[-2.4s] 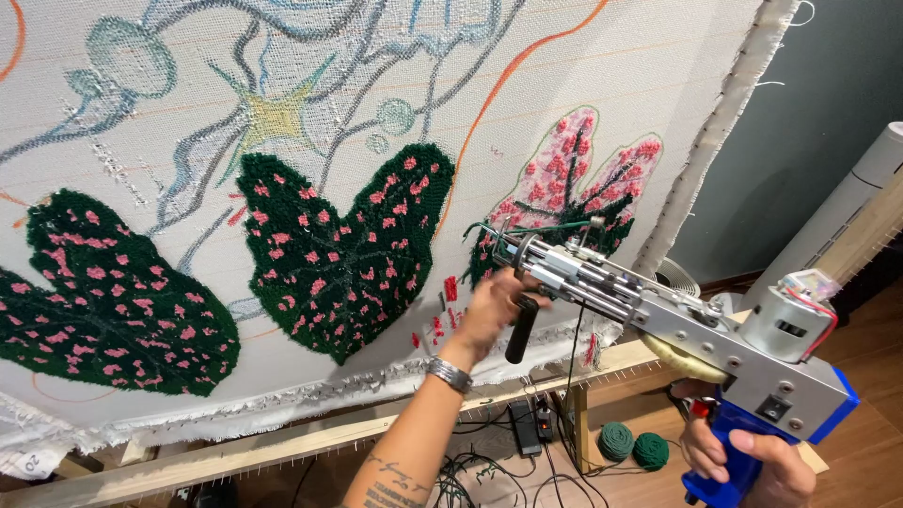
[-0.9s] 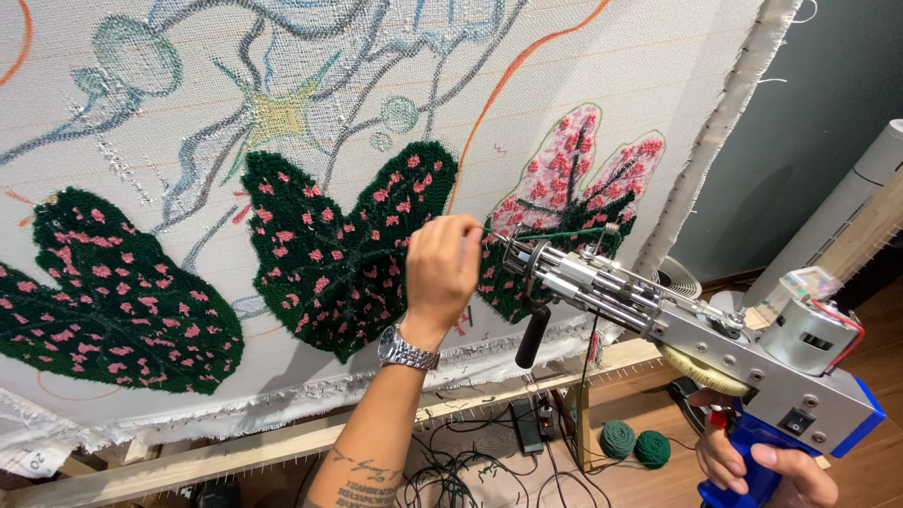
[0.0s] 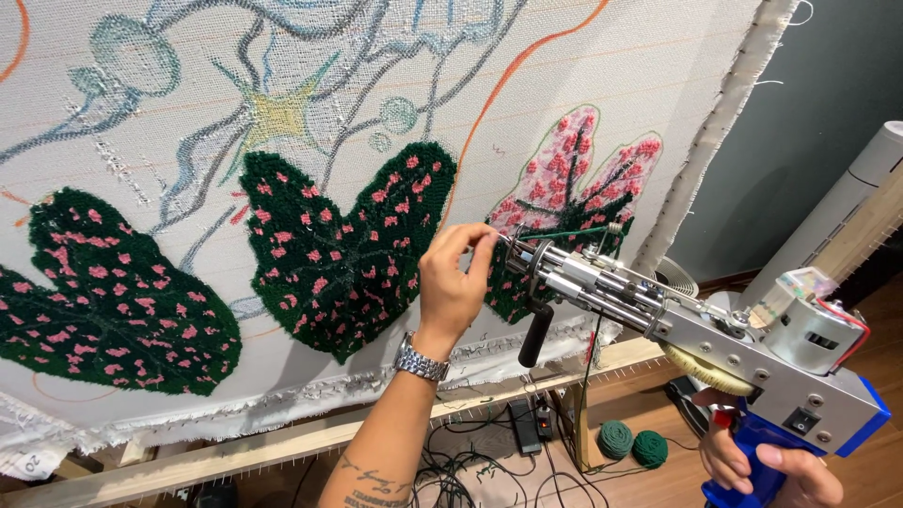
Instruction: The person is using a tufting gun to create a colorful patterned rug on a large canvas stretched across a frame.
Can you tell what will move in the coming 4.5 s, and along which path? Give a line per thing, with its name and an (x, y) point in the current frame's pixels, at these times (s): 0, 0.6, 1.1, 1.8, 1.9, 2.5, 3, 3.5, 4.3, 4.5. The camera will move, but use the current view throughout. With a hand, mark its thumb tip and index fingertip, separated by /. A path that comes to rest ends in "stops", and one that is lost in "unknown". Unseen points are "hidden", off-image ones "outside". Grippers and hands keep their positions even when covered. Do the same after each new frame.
silver and blue tufting gun: (703, 340) (697, 325) (662, 292) (666, 303) (668, 304) (667, 304) (666, 306) (667, 312) (685, 321) (688, 324)
dark green yarn strand: (550, 234) (547, 223) (519, 228) (525, 232) (526, 232) (528, 228) (526, 227) (528, 233) (538, 238) (539, 239)
left hand: (494, 239)/(495, 232) (557, 317)/(554, 290) (552, 309)/(569, 306) (550, 325)/(559, 330) (552, 324)/(559, 326) (562, 310)/(559, 311) (558, 311)/(552, 305) (543, 329)/(538, 343) (560, 346)/(562, 346) (580, 334)/(571, 337)
right hand: (767, 442)/(712, 399) (767, 430)/(703, 380) (712, 349)/(684, 333) (726, 363)/(673, 360) (725, 364)/(680, 368) (725, 369)/(665, 366) (725, 372)/(662, 364) (734, 381)/(667, 370) (760, 395)/(702, 369) (765, 397)/(707, 367)

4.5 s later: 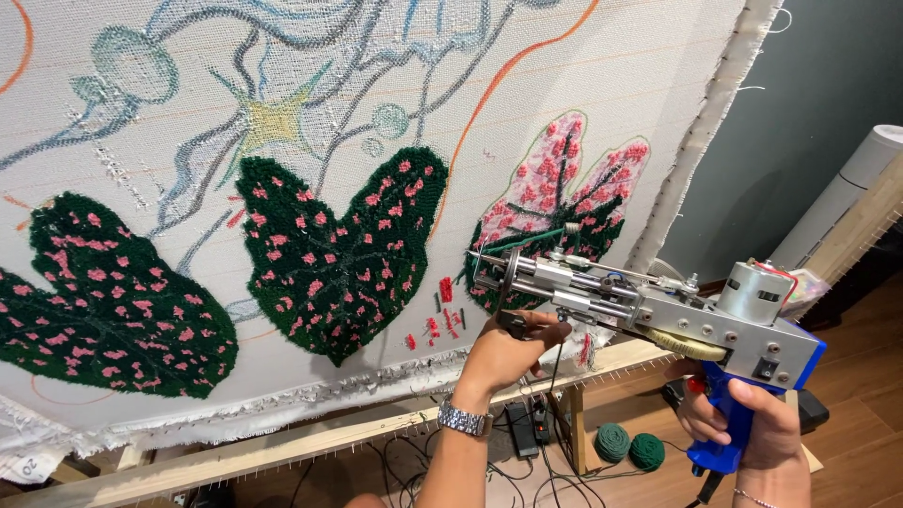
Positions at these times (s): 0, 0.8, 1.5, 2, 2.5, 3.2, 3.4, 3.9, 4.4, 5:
silver and blue tufting gun: (667, 316) (631, 313) (394, 217) (393, 241) (318, 258) (337, 275) (345, 284) (348, 293) (381, 292) (612, 274)
dark green yarn strand: (525, 238) (460, 245) (477, 326) (457, 307) (346, 387) (332, 387) (335, 385) (333, 390) (353, 392) (469, 219)
left hand: (566, 329)/(558, 333) (512, 310)/(531, 328) (316, 270)/(339, 265) (325, 293)/(345, 289) (252, 314)/(274, 310) (271, 325)/(295, 324) (277, 328)/(293, 332) (283, 338)/(297, 343) (319, 333)/(334, 333) (510, 281)/(520, 281)
right hand: (741, 384)/(688, 358) (575, 397)/(535, 345) (726, 371)/(740, 377) (369, 265)/(340, 238) (500, 227)/(505, 237) (458, 306)/(468, 311) (474, 262)/(487, 269) (476, 277)/(485, 281) (505, 317)/(464, 289) (648, 343)/(649, 343)

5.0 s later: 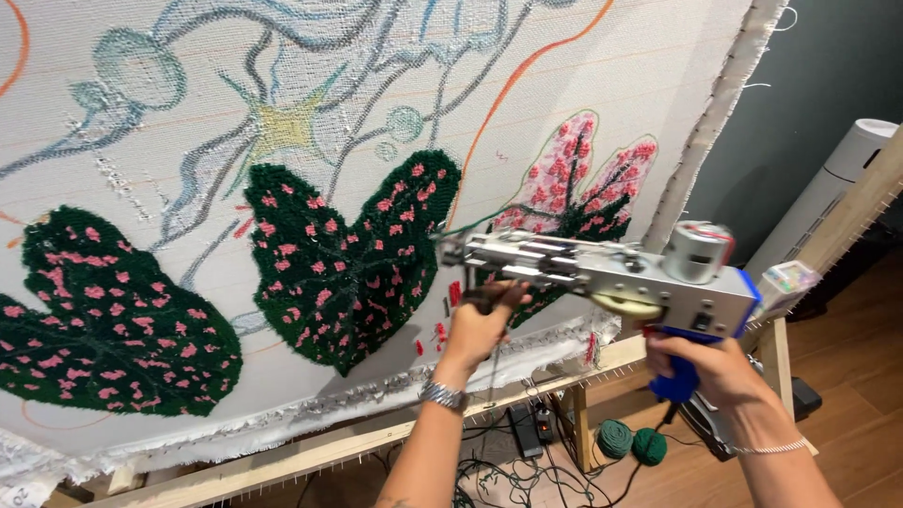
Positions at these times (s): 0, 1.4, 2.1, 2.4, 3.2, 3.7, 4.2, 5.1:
silver and blue tufting gun: (621, 279) (646, 296) (644, 295) (643, 294) (607, 288) (608, 291) (611, 289) (624, 278)
dark green yarn strand: (473, 226) (528, 230) (526, 228) (526, 228) (505, 219) (508, 219) (510, 214) (518, 197)
left hand: (518, 289)/(526, 288) (548, 301)/(553, 314) (541, 296)/(548, 306) (541, 297)/(549, 304) (521, 278)/(525, 284) (513, 281)/(512, 303) (517, 278)/(512, 303) (525, 263)/(521, 280)
right hand: (659, 348)/(659, 349) (679, 362)/(676, 358) (675, 361)/(675, 360) (675, 359)/(673, 356) (635, 354)/(634, 341) (631, 355)/(625, 345) (630, 352)/(627, 349) (645, 342)/(639, 339)

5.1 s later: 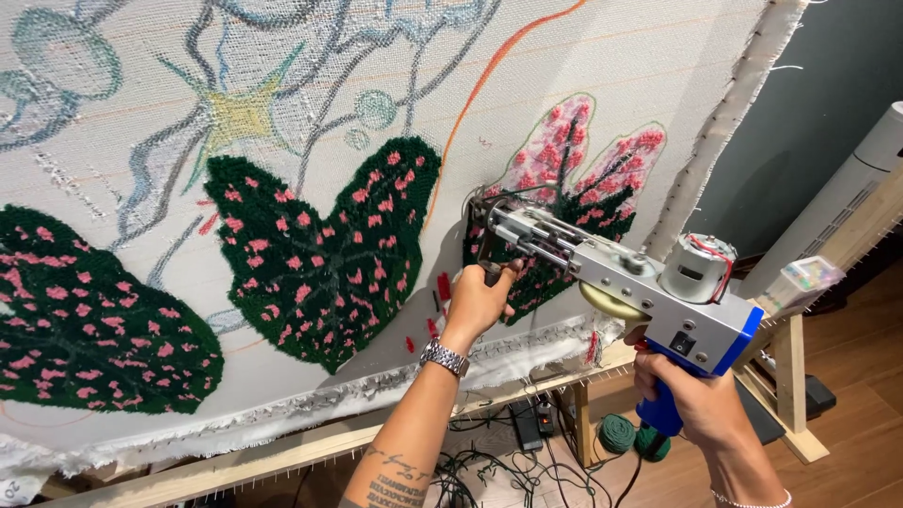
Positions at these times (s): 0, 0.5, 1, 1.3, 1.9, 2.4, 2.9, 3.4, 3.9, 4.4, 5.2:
silver and blue tufting gun: (625, 285) (669, 306) (704, 309) (717, 307) (703, 315) (701, 318) (704, 321) (713, 327) (724, 340) (738, 335) (709, 322)
dark green yarn strand: (511, 193) (526, 213) (558, 197) (563, 191) (548, 216) (544, 221) (544, 226) (544, 256) (542, 268) (553, 236) (530, 228)
left hand: (518, 265)/(514, 282) (562, 294)/(567, 279) (575, 297)/(586, 298) (581, 294)/(599, 292) (579, 312)/(590, 309) (577, 314)/(590, 314) (584, 322)/(595, 323) (481, 265)/(500, 266) (482, 249)/(489, 241) (562, 374)/(580, 313) (571, 323)/(586, 323)
right hand: (644, 356)/(639, 351) (697, 383)/(699, 382) (732, 386)/(734, 378) (744, 393)/(721, 361) (734, 398)/(736, 386) (736, 405)/(734, 396) (746, 409)/(740, 394) (771, 418)/(761, 391) (784, 429)/(766, 405) (785, 423)/(747, 394) (763, 411)/(723, 391)

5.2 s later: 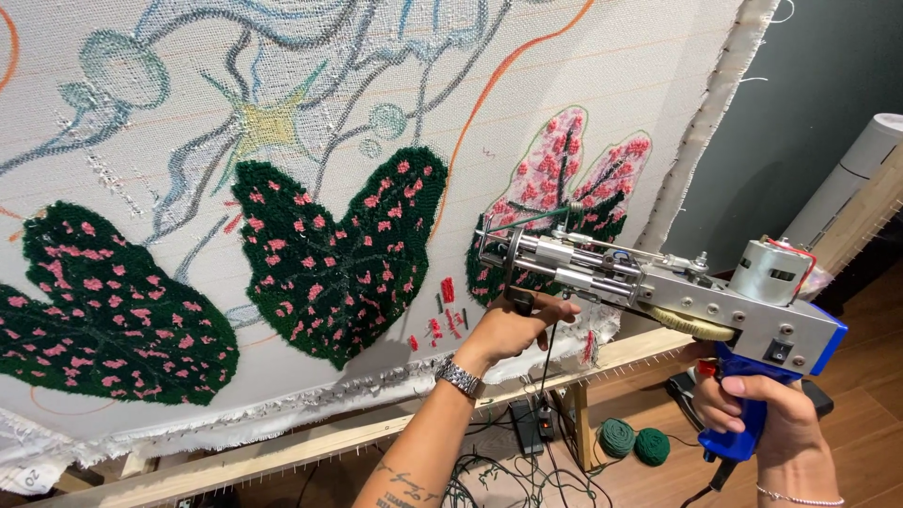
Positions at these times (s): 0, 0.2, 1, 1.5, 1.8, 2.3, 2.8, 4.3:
silver and blue tufting gun: (684, 302) (695, 302) (657, 291) (638, 291) (635, 289) (623, 288) (602, 288) (624, 278)
dark green yarn strand: (522, 222) (532, 221) (529, 218) (517, 223) (517, 222) (507, 220) (501, 213) (513, 191)
left hand: (560, 306)/(574, 307) (563, 323)/(572, 325) (554, 297)/(559, 295) (545, 293)/(549, 301) (543, 292)/(547, 300) (537, 285)/(543, 293) (521, 273)/(521, 278) (528, 263)/(533, 257)
right hand: (734, 381)/(700, 367) (745, 384)/(714, 352) (695, 370)/(687, 359) (674, 364)/(672, 358) (669, 362)/(668, 359) (654, 361)/(651, 355) (626, 356)/(626, 358) (649, 353)/(642, 344)

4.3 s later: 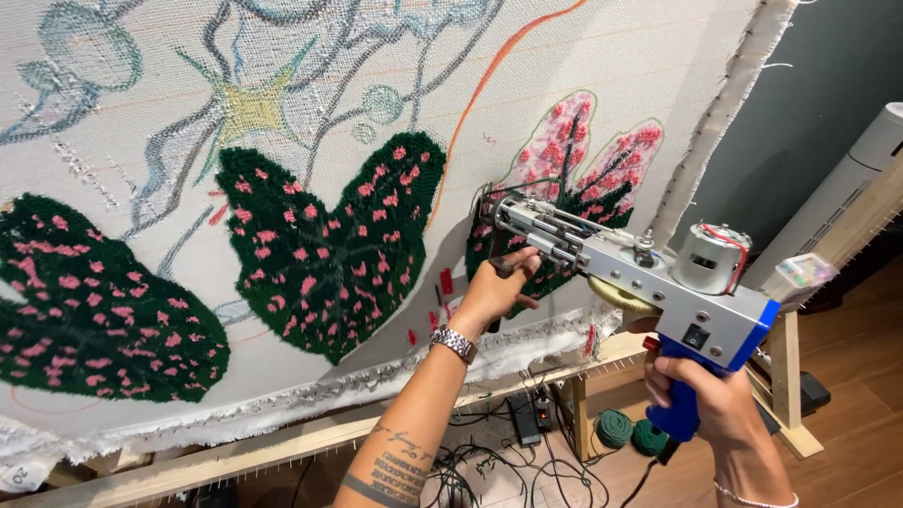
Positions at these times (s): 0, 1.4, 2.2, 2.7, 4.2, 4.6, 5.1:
silver and blue tufting gun: (635, 279) (658, 299) (616, 282) (613, 283) (698, 294) (693, 299) (716, 315)
dark green yarn strand: (519, 186) (529, 218) (511, 205) (511, 201) (552, 190) (549, 203) (558, 209)
left hand: (533, 262)/(538, 255) (552, 305)/(567, 308) (545, 278)/(545, 284) (539, 274)/(535, 280) (586, 278)/(599, 278) (567, 305)/(577, 309) (490, 221)/(516, 224)
right hand: (662, 361)/(653, 350) (699, 381)/(692, 370) (647, 365)/(643, 359) (639, 361)/(627, 351) (742, 392)/(723, 366) (747, 392)/(725, 368) (773, 414)/(727, 369)

